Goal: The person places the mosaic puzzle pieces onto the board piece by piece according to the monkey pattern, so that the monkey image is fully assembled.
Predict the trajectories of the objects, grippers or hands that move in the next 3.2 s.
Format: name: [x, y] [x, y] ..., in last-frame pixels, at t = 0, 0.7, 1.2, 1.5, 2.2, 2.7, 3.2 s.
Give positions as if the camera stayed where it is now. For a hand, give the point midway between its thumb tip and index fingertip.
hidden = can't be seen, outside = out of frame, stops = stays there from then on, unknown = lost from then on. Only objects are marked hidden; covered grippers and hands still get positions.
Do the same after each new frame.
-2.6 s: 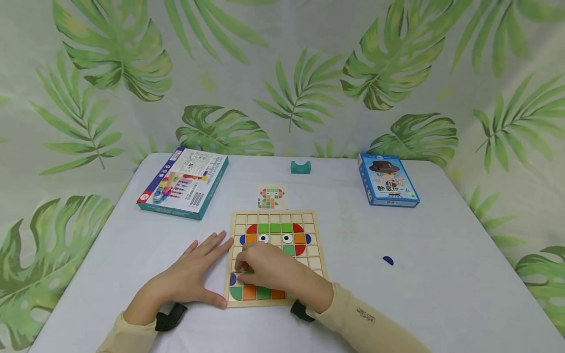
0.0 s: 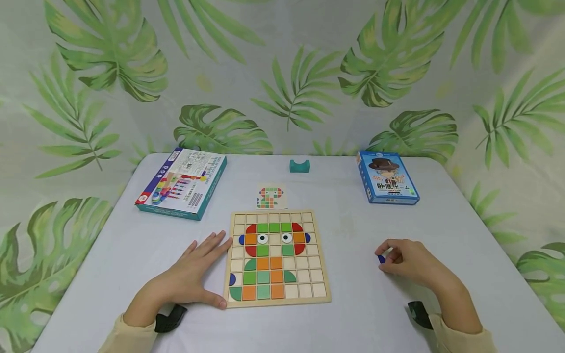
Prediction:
blue semicircle puzzle piece: [381, 259] [378, 255] [376, 255] [358, 251] [272, 246] [244, 257] [233, 262]
right hand: [380, 262] [376, 259] [376, 259] [358, 255] [275, 248] [247, 260] [237, 265]

